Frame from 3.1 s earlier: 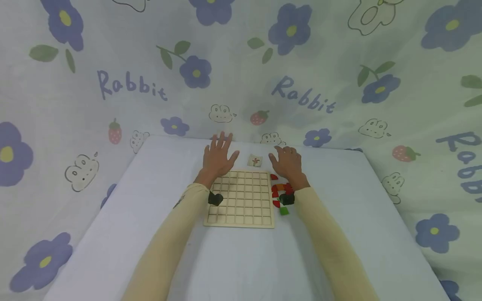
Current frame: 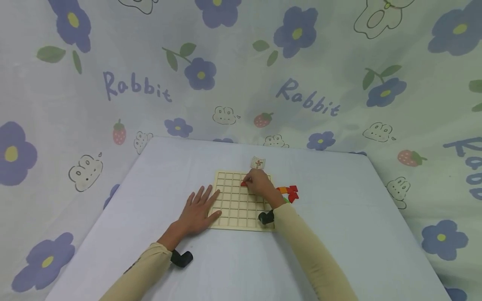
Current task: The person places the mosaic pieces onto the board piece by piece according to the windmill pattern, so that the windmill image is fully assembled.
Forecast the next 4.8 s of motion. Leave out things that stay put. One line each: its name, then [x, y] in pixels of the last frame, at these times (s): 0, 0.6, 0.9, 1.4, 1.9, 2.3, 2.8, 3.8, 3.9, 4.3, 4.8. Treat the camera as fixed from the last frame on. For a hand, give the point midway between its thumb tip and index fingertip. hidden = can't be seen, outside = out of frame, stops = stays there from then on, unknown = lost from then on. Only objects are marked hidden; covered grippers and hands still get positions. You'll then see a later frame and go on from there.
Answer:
red quarter-circle tile: [278, 191] [278, 191] [278, 191] [279, 192] [279, 187] [269, 187] [247, 188] stops
right hand: [240, 184] [259, 184] [272, 191] [273, 194] [273, 187] [263, 187] [243, 188] [239, 193] [239, 192] [242, 191] [269, 187]

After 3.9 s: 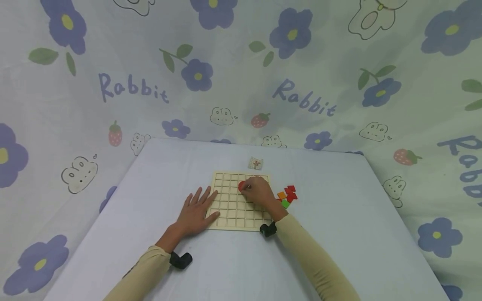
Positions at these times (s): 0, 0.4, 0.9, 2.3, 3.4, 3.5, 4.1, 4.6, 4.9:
red quarter-circle tile: [288, 191] [288, 191] hidden [278, 185] [250, 186] [249, 187] stops
right hand: [237, 193] [239, 191] [266, 188] [272, 187] [244, 189] [244, 190] [244, 191] [247, 192] [244, 190]

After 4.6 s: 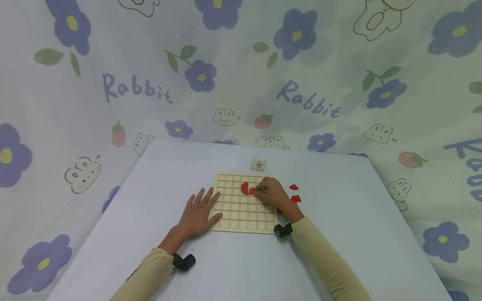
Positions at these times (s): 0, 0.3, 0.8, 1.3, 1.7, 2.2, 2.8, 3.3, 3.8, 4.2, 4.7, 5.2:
red quarter-circle tile: [294, 186] [294, 186] [294, 186] [294, 186] [295, 186] [293, 184] [288, 185] [272, 183] [263, 185] [261, 189] [259, 192] [260, 193]
right hand: [250, 193] [246, 191] [247, 194] [267, 186] [289, 187] [288, 186] [283, 187] [265, 185] [256, 188] [256, 189] [255, 193] [263, 194]

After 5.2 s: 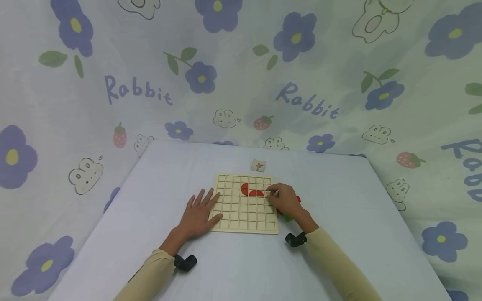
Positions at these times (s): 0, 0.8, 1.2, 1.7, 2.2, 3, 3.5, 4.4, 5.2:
red quarter-circle tile: [298, 198] [298, 198] [300, 199] [302, 199] [299, 203] [285, 188] [267, 193] [252, 201] [252, 201]
right hand: [263, 195] [287, 196] [280, 198] [296, 202] [295, 207] [281, 189] [261, 193] [249, 204] [293, 208]

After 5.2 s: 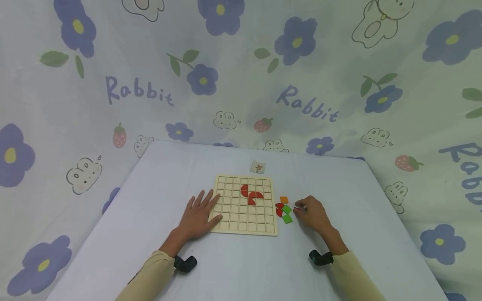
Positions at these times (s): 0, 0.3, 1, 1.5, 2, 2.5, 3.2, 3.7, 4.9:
red quarter-circle tile: [296, 211] [299, 212] [288, 202] [260, 203] [252, 209] stops
right hand: [292, 210] [294, 215] [280, 206] [255, 203] [248, 209] [246, 212] [253, 209] [273, 207] [273, 206]

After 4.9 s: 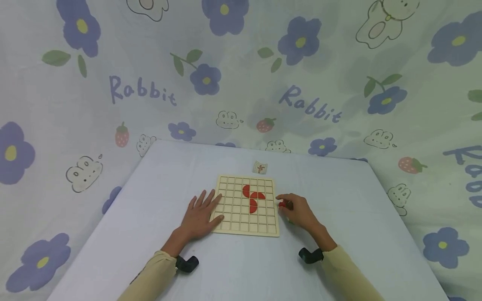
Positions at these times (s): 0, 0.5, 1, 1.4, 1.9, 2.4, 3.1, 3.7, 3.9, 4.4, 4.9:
red quarter-circle tile: [282, 204] [269, 192] [261, 191] [249, 198] [245, 201] stops
right hand: [275, 207] [265, 193] [255, 191] [244, 198] [240, 202] [239, 204] [248, 205] [247, 213] [246, 212] [269, 212] [283, 216]

